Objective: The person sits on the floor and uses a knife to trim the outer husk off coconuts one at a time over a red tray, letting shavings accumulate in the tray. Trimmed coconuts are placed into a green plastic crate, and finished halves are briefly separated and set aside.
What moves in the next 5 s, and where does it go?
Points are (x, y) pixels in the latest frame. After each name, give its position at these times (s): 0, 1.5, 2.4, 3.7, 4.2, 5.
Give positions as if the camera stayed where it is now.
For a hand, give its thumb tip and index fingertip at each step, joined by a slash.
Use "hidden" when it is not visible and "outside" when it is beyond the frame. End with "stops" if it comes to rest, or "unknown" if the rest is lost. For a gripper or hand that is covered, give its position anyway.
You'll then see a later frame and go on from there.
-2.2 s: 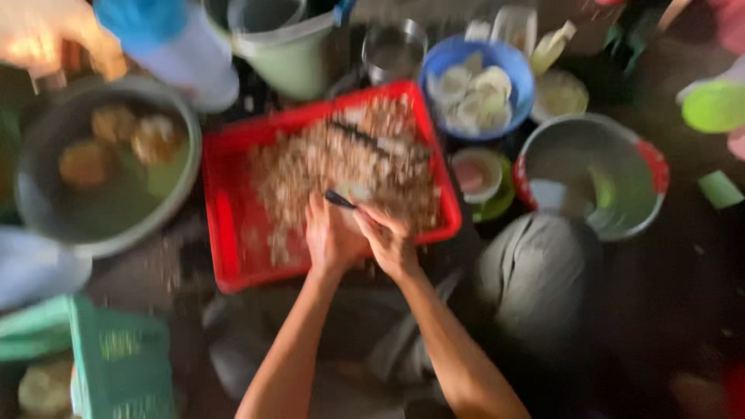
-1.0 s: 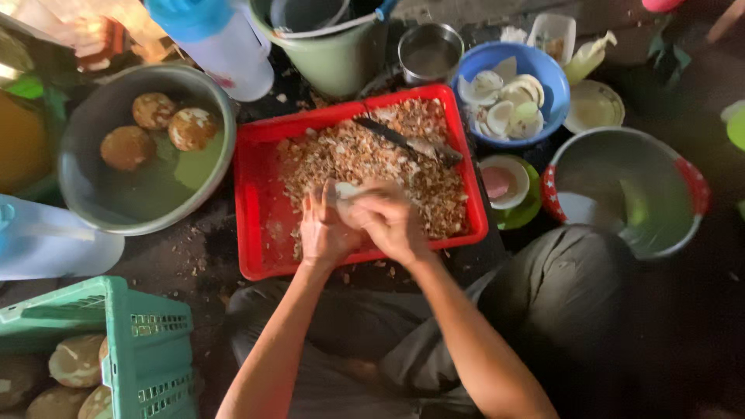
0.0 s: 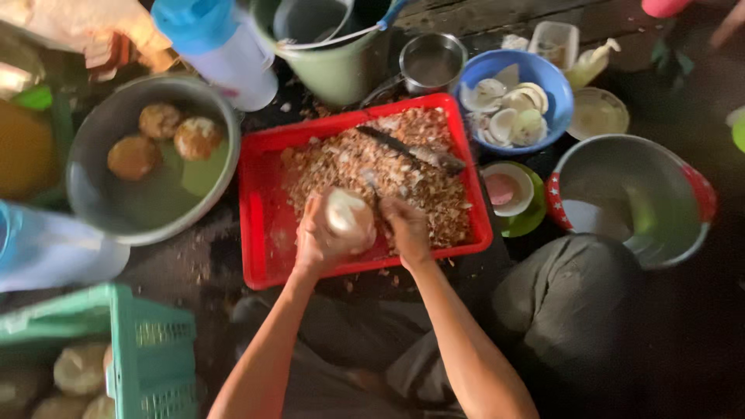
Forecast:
small black-handled peeling knife: (378, 196) (391, 210) (385, 191) (358, 200) hidden hidden
left hand: (369, 230)/(335, 190) (371, 222)/(333, 188) (367, 253)/(344, 191) (370, 233)/(332, 188) stops
right hand: (386, 203)/(381, 203) (376, 209)/(375, 201) (390, 197)/(383, 199) (373, 211)/(368, 208) (383, 207)/(381, 197) (364, 200)/(363, 201)

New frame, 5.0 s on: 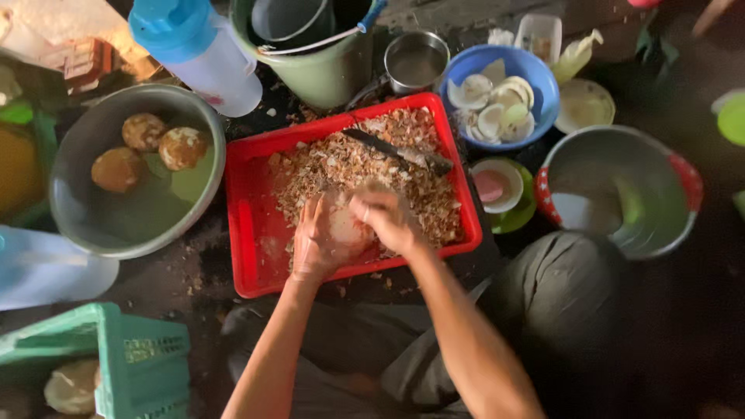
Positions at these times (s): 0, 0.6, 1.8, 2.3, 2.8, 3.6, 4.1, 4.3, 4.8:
small black-handled peeling knife: hidden hidden hidden (328, 211) (356, 204) (362, 193) (359, 198) (363, 201) (337, 186)
left hand: (363, 239)/(330, 188) (365, 223)/(328, 189) (358, 230)/(320, 186) (364, 246)/(332, 197) (350, 229)/(329, 191) (355, 236)/(319, 188) (348, 251)/(326, 191) (352, 241)/(316, 193) (357, 236)/(319, 196)
right hand: (355, 204)/(354, 204) (367, 208)/(367, 205) (366, 209)/(365, 208) (356, 213)/(357, 206) (363, 207)/(359, 201) (363, 208)/(368, 223) (370, 205)/(362, 209) (372, 203)/(364, 205) (339, 197)/(338, 189)

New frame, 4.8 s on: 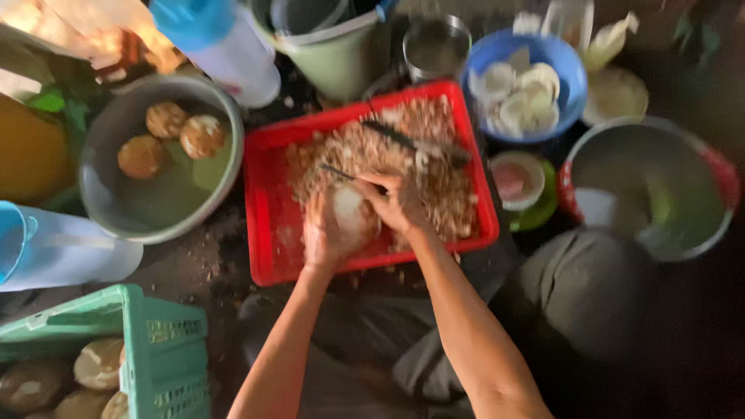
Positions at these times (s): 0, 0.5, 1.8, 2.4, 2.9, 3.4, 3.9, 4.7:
small black-handled peeling knife: (353, 178) hidden hidden (367, 198) (322, 205) (338, 208) (389, 179) (376, 184)
left hand: (371, 230)/(334, 188) (366, 219)/(335, 185) (363, 224)/(325, 187) (362, 228)/(324, 186) (363, 225)/(331, 194) (357, 214)/(310, 190) (375, 236)/(338, 178) (378, 227)/(335, 179)
right hand: (355, 190)/(353, 181) (358, 199)/(356, 194) (377, 195)/(374, 193) (378, 199)/(376, 194) (341, 198)/(349, 187) (362, 208)/(359, 202) (392, 190)/(388, 184) (384, 198)/(378, 197)

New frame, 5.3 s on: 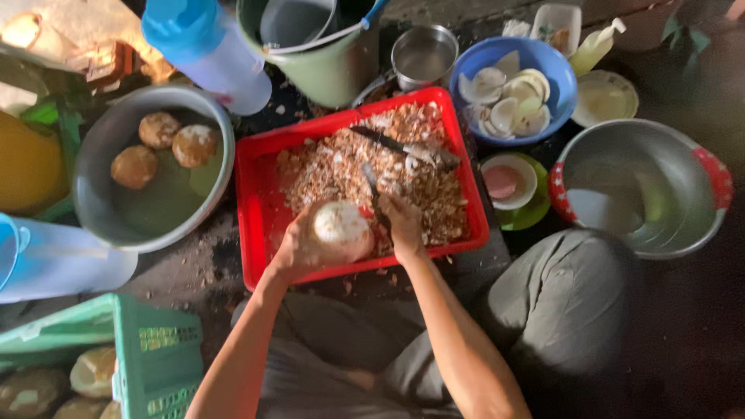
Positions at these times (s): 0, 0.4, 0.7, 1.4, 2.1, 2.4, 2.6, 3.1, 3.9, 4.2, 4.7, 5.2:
small black-handled peeling knife: (375, 196) (332, 208) (347, 209) (338, 210) (380, 189) (385, 187) (383, 187) (352, 206) (366, 211) (335, 220) (389, 193) (334, 197)
left hand: (348, 257)/(327, 197) (356, 239)/(326, 193) (361, 237)/(319, 191) (356, 243)/(327, 196) (363, 269)/(336, 207) (358, 257)/(334, 193) (364, 253)/(334, 194) (361, 240)/(330, 195) (362, 240)/(317, 200) (367, 237)/(316, 201) (369, 252)/(323, 194) (368, 241)/(330, 195)
right hand: (381, 199)/(374, 200) (353, 216)/(353, 210) (359, 217)/(356, 218) (356, 213)/(353, 213) (386, 196)/(380, 194) (388, 192)/(381, 191) (391, 193)/(387, 187) (354, 205)/(353, 205) (354, 213)/(351, 204) (357, 222)/(353, 210) (394, 195)/(390, 188) (355, 210)/(354, 202)

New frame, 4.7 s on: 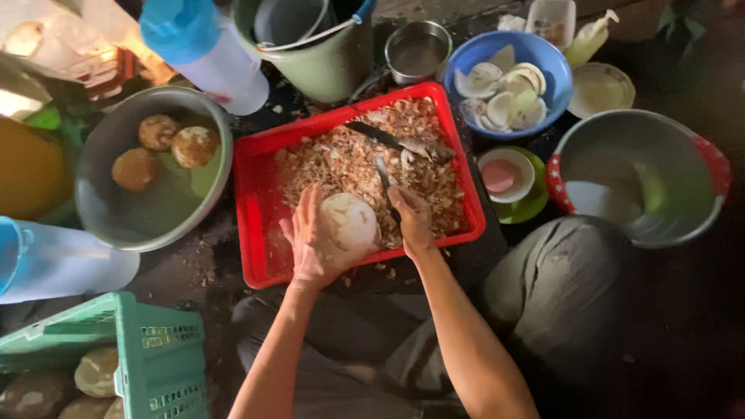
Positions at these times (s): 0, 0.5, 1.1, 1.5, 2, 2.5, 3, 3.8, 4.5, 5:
white peeled coconut: (347, 223) (345, 222) (344, 222) (334, 220) (326, 223) (330, 225) (300, 223) (310, 199) (313, 206) (319, 205)
small black-handled peeling knife: (387, 189) (331, 194) (378, 195) (405, 193) stops
large knife with gray handle: (399, 142) (399, 142) (399, 142) (399, 142) (399, 142) (412, 140) (380, 114) (360, 182) (384, 188) (351, 205)
left hand: (368, 248)/(321, 191) (367, 237)/(328, 192) (359, 228)/(331, 202) (291, 208)/(328, 193) (288, 216)/(322, 193) (285, 222)/(312, 199) (247, 225)/(279, 197) (264, 192)/(294, 176) (270, 197)/(298, 181) (277, 198)/(305, 183)
right hand: (392, 191)/(388, 184) (353, 206)/(352, 198) (377, 195)/(374, 178) (363, 202)/(347, 182) (330, 236)/(320, 202) (426, 154)/(427, 135) (398, 159)/(405, 133) (379, 217)/(382, 197) (398, 228)/(405, 223) (386, 246)/(389, 245)

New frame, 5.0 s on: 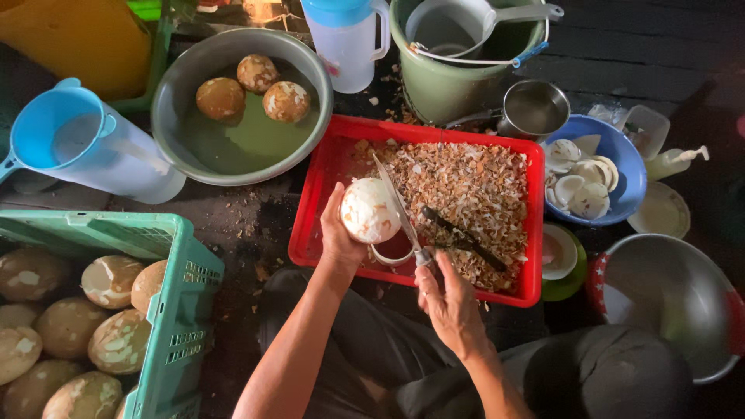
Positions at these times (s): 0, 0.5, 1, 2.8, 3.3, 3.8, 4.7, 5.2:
white peeled coconut: (371, 209) (386, 214) (394, 226) (43, 115) (39, 99) (54, 71) (410, 230) (418, 220)
large knife with gray handle: (407, 225) (432, 227) (423, 249) hidden hidden hidden (434, 249) (439, 247)
left hand: (337, 186)/(367, 183) (357, 189)/(383, 190) (368, 197)/(395, 196) (55, 104)/outside (81, 97)/outside (88, 77)/(2, 33) (366, 204)/(400, 200) (377, 197)/(405, 193)
right hand: (423, 276)/(423, 275) (443, 276)/(444, 256) (439, 284)/(445, 266) unknown

